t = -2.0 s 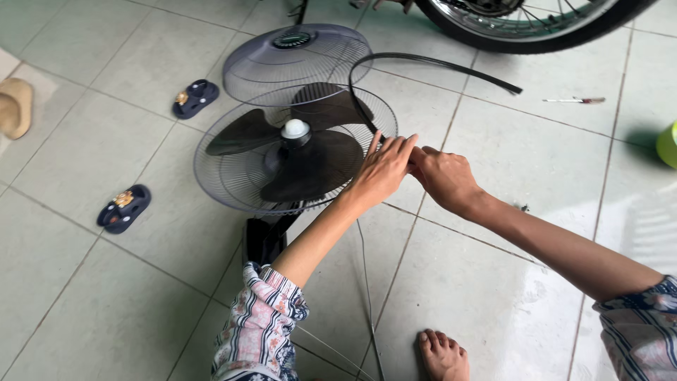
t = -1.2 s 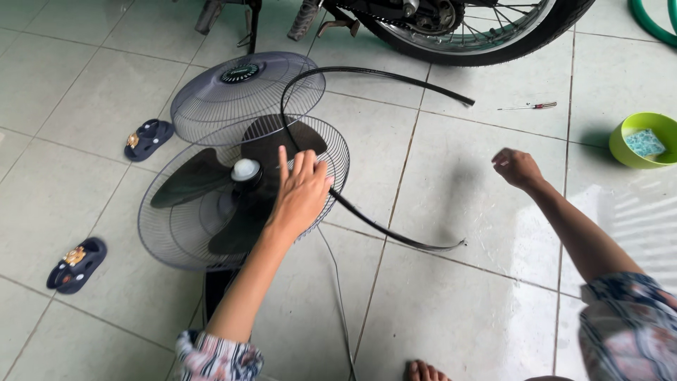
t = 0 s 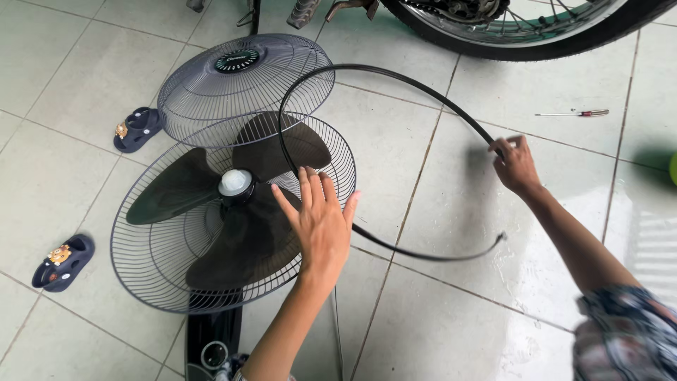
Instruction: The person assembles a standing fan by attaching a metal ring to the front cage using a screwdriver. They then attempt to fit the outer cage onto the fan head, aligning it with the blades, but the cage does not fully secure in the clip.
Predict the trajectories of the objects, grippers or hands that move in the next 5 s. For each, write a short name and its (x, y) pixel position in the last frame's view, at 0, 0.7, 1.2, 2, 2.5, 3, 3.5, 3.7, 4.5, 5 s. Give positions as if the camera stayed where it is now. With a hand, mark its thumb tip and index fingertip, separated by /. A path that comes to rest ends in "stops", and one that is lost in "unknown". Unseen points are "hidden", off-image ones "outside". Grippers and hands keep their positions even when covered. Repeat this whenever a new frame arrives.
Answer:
black fan guard ring with grey clasp: (389, 162) (420, 183) (428, 181) (439, 183) (440, 200) (432, 200) (432, 200) (429, 202) (428, 205) (437, 183)
left hand: (358, 192)/(322, 177) (339, 192)/(310, 185) (319, 186)/(309, 186) (542, 251)/(523, 245) (495, 286)/(502, 252) (491, 289)/(499, 258) (493, 292)/(500, 263) (490, 293)/(499, 263) (534, 291)/(551, 253) (557, 235)/(573, 208)
right hand: (495, 157)/(490, 150) (563, 221)/(538, 213) (579, 202)/(570, 178) (633, 203)/(582, 173) (579, 220)/(559, 197) (549, 227)/(535, 199) (547, 226)/(533, 201) (543, 227)/(528, 205) (535, 241)/(549, 196) (633, 150)/(638, 141)

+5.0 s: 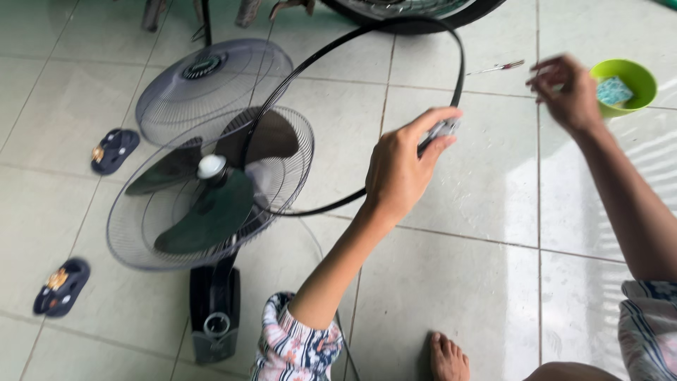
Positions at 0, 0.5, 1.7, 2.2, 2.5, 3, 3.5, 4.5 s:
black fan guard ring with grey clasp: (354, 116) (371, 98) (379, 86) (351, 104) (336, 109) (323, 126) (325, 88) (171, 214)
red-handled screwdriver: (497, 69) (497, 69) (489, 70) (478, 61) (399, 149) (319, 224) (358, 260) (153, 322)
left hand: (452, 138)/(457, 112) (468, 127)/(474, 100) (469, 116)/(473, 92) (403, 163)/(410, 141) (379, 191)/(381, 170) (339, 188)/(344, 171) (387, 146)/(384, 117) (247, 267)/(244, 252)
right hand: (533, 81)/(535, 73) (513, 91)/(512, 72) (482, 98)/(487, 93) (458, 122)/(455, 117) (406, 173)/(398, 163) (369, 169)/(363, 159) (449, 80)/(456, 73) (277, 248)/(268, 241)

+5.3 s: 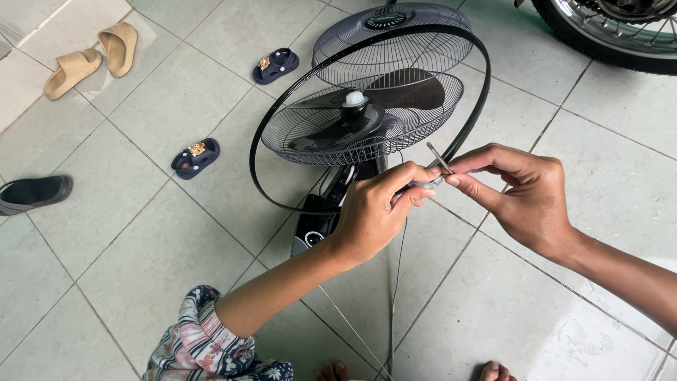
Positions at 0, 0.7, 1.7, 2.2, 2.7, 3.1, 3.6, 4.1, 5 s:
black fan guard ring with grey clasp: (370, 121) (367, 118) (360, 122) (340, 117) (334, 136) (336, 138) (335, 148) (335, 172) (344, 210)
red-handled screwdriver: (447, 169) (443, 169) (465, 151) (468, 157) (438, 161) (434, 159) (454, 141) (449, 152) (447, 162)
left hand: (417, 186)/(430, 172) (427, 187)/(432, 170) (416, 178)/(428, 157) (410, 163)/(411, 141) (415, 147)/(408, 134) (406, 142)/(413, 131) (405, 163)/(414, 160) (409, 167)/(413, 166) (415, 180)/(424, 164)
right hand: (455, 182)/(452, 171) (453, 171)/(453, 168) (475, 156)/(460, 168) (457, 179)/(443, 168) (409, 198)/(410, 181) (400, 187)/(412, 177) (425, 164)/(421, 157) (423, 184)/(421, 180) (434, 187)/(437, 184)

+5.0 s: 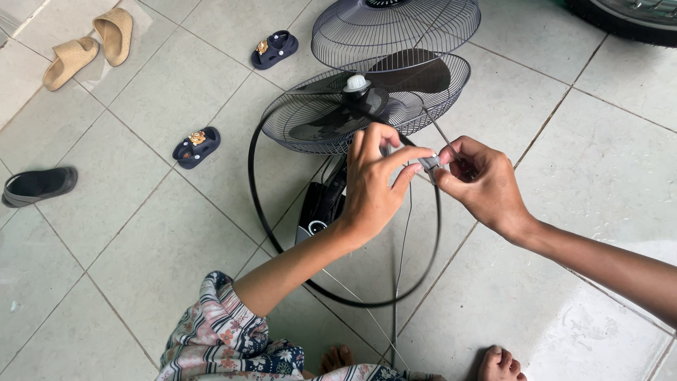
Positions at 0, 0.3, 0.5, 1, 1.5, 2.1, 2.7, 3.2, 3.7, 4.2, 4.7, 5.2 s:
black fan guard ring with grey clasp: (345, 200) (362, 240) (364, 252) (354, 255) (348, 260) (365, 263) (365, 260) (369, 262) (383, 262) (377, 266) (404, 274) (403, 274)
red-handled screwdriver: (451, 148) (451, 150) (451, 156) (446, 159) (445, 154) (442, 177) (437, 164) (436, 164) (440, 163) (442, 152) (447, 161) (443, 162)
left hand: (418, 168)/(427, 150) (426, 174)/(423, 157) (424, 179)/(421, 165) (419, 183)/(419, 167) (415, 182)/(421, 167) (415, 190)/(407, 176) (410, 186)/(405, 172) (412, 187)/(405, 174) (408, 184)/(408, 171) (404, 181)/(403, 169) (403, 185)/(403, 173) (404, 190)/(408, 176)
right hand: (437, 174)/(441, 171) (440, 176)/(441, 168) (439, 182)/(438, 169) (435, 183)/(435, 177) (435, 187)/(431, 180) (426, 189)/(419, 179) (430, 189)/(417, 178) (429, 184)/(420, 183) (431, 184)/(419, 180) (433, 181)/(420, 177) (435, 189)/(423, 183) (436, 193)/(420, 186)

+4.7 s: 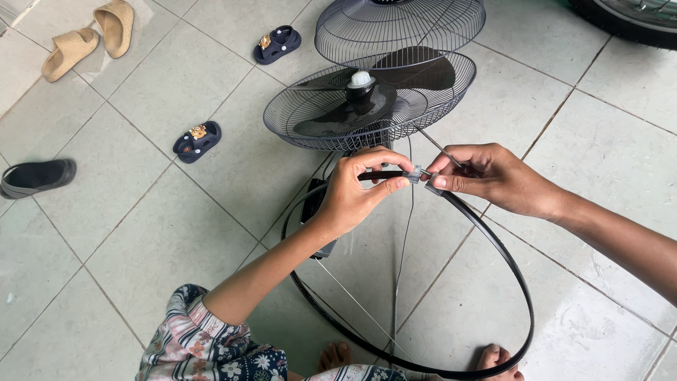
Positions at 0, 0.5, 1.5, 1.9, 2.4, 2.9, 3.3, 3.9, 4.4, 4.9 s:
black fan guard ring with grey clasp: (407, 273) (407, 273) (391, 266) (391, 267) (400, 275) (393, 267) (378, 263) stops
red-handled screwdriver: (453, 160) (449, 161) (448, 167) (444, 161) (444, 167) (462, 162) (487, 192) (473, 198) stops
left hand: (408, 183)/(408, 172) (409, 188)/(413, 175) (413, 198)/(415, 187) (412, 194)/(411, 183) (422, 187)/(415, 184) (416, 177)/(410, 175) (386, 173)/(383, 171) stops
right hand: (440, 188)/(428, 182) (442, 192)/(425, 185) (444, 198)/(429, 195) (435, 196)/(419, 179) (436, 190)/(441, 194) (458, 169)/(448, 187) (495, 209)/(484, 189) (471, 223)/(460, 194) stops

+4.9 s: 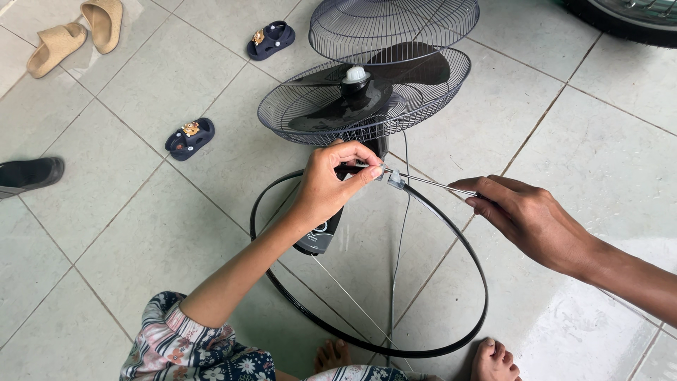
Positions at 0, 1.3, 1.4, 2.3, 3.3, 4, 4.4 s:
black fan guard ring with grey clasp: (369, 261) (349, 244) (349, 245) (352, 243) (347, 244) (339, 244) (349, 239)
red-handled screwdriver: (465, 192) (451, 155) (452, 155) (450, 154) (457, 162) (464, 157) (459, 164)
left hand: (381, 171)/(378, 170) (367, 143)/(362, 143) (368, 146)/(364, 144) (370, 140)/(364, 141) (376, 146)/(369, 145) (379, 152)/(371, 150) (382, 146)/(376, 142)
right hand: (467, 215)/(455, 188) (458, 165)/(459, 161) (463, 159)/(459, 174) (459, 163)/(462, 175) (462, 171)/(471, 179) (472, 170)/(484, 158) (467, 162)/(473, 187)

